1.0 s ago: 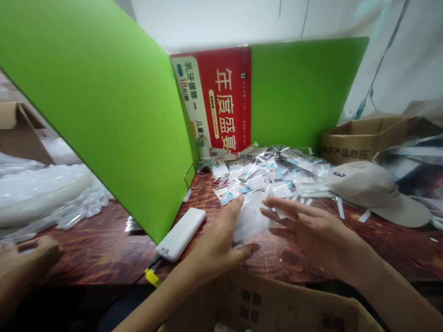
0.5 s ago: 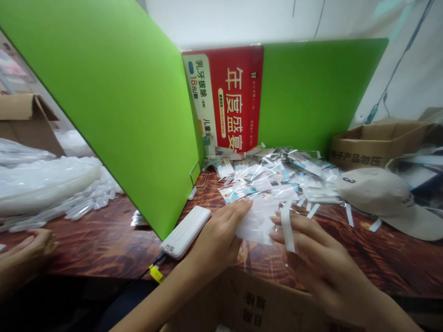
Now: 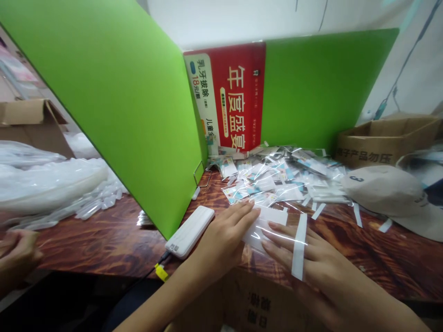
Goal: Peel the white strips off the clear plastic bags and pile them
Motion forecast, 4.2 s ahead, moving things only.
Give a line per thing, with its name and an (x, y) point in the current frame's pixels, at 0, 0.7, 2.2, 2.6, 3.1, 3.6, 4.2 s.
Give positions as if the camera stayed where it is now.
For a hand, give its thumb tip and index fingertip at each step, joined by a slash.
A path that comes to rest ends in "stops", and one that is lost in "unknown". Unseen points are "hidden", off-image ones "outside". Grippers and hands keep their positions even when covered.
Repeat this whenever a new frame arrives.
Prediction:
clear plastic bag with printed card: (269, 231) (276, 249) (267, 288) (265, 245) (267, 247) (281, 273) (288, 288)
white peel-off strip: (299, 246) (302, 247) (306, 222) (328, 214) hidden hidden hidden
left hand: (234, 236)/(260, 212) (265, 261)/(284, 236) (269, 241)/(273, 249) (252, 208)/(249, 214) (257, 212)/(256, 216) (266, 225)/(268, 223) (267, 234)/(269, 225)
right hand: (300, 272)/(259, 248) (295, 260)/(276, 249) (313, 212)/(311, 222) (358, 212)/(352, 227) (278, 280)/(296, 300) (300, 234)/(292, 229) (311, 247)/(297, 231)

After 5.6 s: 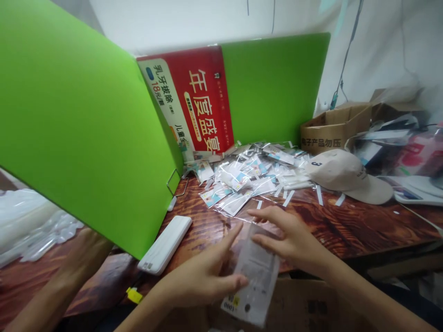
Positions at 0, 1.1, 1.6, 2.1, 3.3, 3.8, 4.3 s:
clear plastic bag with printed card: hidden (221, 192) (225, 200) (220, 198) (224, 225) (232, 237) (230, 233)
white peel-off strip: hidden hidden hidden hidden (246, 228) (256, 238) (244, 227)
left hand: (248, 280)/(241, 223) (245, 275)/(254, 249) unknown
right hand: (254, 237)/(245, 214) (220, 201)/(223, 189) (216, 196)/(218, 189) (218, 189)/(213, 180) (233, 247)/(215, 228) (238, 252)/(219, 229) (242, 241)/(221, 231)

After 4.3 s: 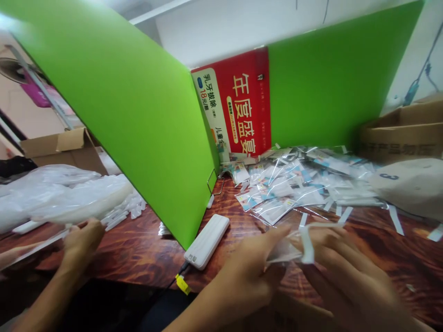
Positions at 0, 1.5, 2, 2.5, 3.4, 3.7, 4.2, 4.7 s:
clear plastic bag with printed card: (287, 247) (292, 293) (280, 274) (279, 275) (298, 291) (301, 295) (299, 283) (299, 274)
white peel-off strip: (307, 245) (321, 236) hidden hidden hidden hidden hidden hidden
left hand: (283, 267)/(298, 237) (284, 261)/(291, 237) (273, 231)/(271, 226) (274, 229)/(270, 225) (280, 239)/(279, 231) (280, 242)/(283, 240) (277, 240)/(280, 231) (304, 278)/(291, 229)
right hand: (306, 262)/(285, 246) (328, 216)/(324, 222) (290, 302)/(288, 307) unknown

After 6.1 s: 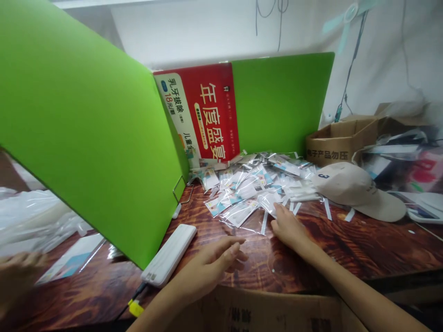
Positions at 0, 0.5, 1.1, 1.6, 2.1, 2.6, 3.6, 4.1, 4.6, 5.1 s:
clear plastic bag with printed card: (271, 203) (224, 256) (226, 251) (224, 253) (233, 239) (224, 246) (259, 274) (261, 301) (249, 275) (248, 257)
white peel-off strip: hidden hidden (249, 245) (260, 251) (272, 248) (256, 237) hidden hidden (303, 207) hidden
left hand: (241, 244)/(248, 244) (241, 247)/(247, 238) (220, 254)/(237, 226) (228, 242)/(240, 221) (240, 236)/(247, 219) (222, 243)/(236, 222) (249, 248)/(254, 229) (251, 270)/(264, 247) (242, 245)/(246, 233) (232, 226)/(230, 222)
right hand: (276, 220)/(271, 205) (248, 243)/(238, 236) (254, 265)/(233, 253) (255, 244)/(249, 236) (251, 237)/(243, 224) (259, 267)/(236, 255) (267, 242)/(256, 243) (260, 239)/(256, 248) (312, 194)/(310, 202) (255, 326)/outside

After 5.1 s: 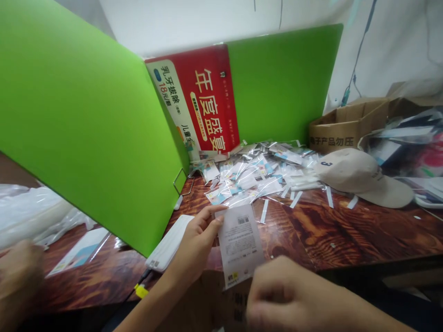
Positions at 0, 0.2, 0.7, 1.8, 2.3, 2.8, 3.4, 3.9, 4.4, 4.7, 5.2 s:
clear plastic bag with printed card: (240, 245) (245, 257) (251, 278) (263, 286) hidden hidden hidden hidden hidden hidden hidden
clear plastic bag with printed card: hidden hidden hidden hidden (239, 203) (239, 202) (215, 236) (220, 227) (229, 243) (222, 281) (232, 288)
white peel-off strip: hidden hidden hidden hidden hidden hidden hidden (250, 223) (251, 231) (242, 206) (261, 215)
left hand: (228, 216)/(227, 212) (232, 219)/(230, 212) (236, 231)/(239, 225) (256, 294)/(255, 228) (232, 219)/(249, 226) (252, 267)/(259, 278) (233, 242)/(233, 204) (203, 232)/(215, 199) (228, 241)/(240, 213) (233, 248)/(244, 216) (241, 247)/(249, 241)
right hand: (249, 310)/(267, 330) (261, 220)/(262, 221) (277, 236)/(265, 226) (259, 244)/(247, 222) (348, 168)/(319, 174) (229, 231)/(222, 225) (252, 227)/(226, 235) (242, 253)/(215, 236) (243, 244)/(222, 239) (249, 237)/(232, 239) (241, 228)/(231, 229)

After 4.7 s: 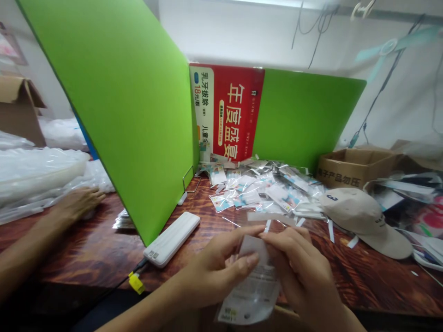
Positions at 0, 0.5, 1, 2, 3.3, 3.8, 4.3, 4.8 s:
clear plastic bag with printed card: (251, 284) (246, 297) (243, 257) (255, 282) (263, 295) hidden hidden hidden
clear plastic bag with printed card: hidden hidden hidden hidden (282, 209) (282, 209) (272, 206) (254, 188)
white peel-off strip: (270, 218) (281, 231) (291, 242) hidden hidden hidden hidden hidden
left hand: (257, 256)/(268, 227) (254, 258)/(260, 254) (238, 222)/(241, 213) (252, 238)/(250, 233) (262, 299)/(249, 226) (247, 228)/(254, 220) (248, 230)/(254, 231) (236, 212)/(232, 204)
right hand: (273, 249)/(261, 246) (260, 239)/(248, 237) (304, 225)/(298, 231) (280, 243)/(276, 236) (265, 246)/(265, 226) (351, 204)/(324, 197) (278, 197)/(276, 199) (261, 207)/(257, 199)

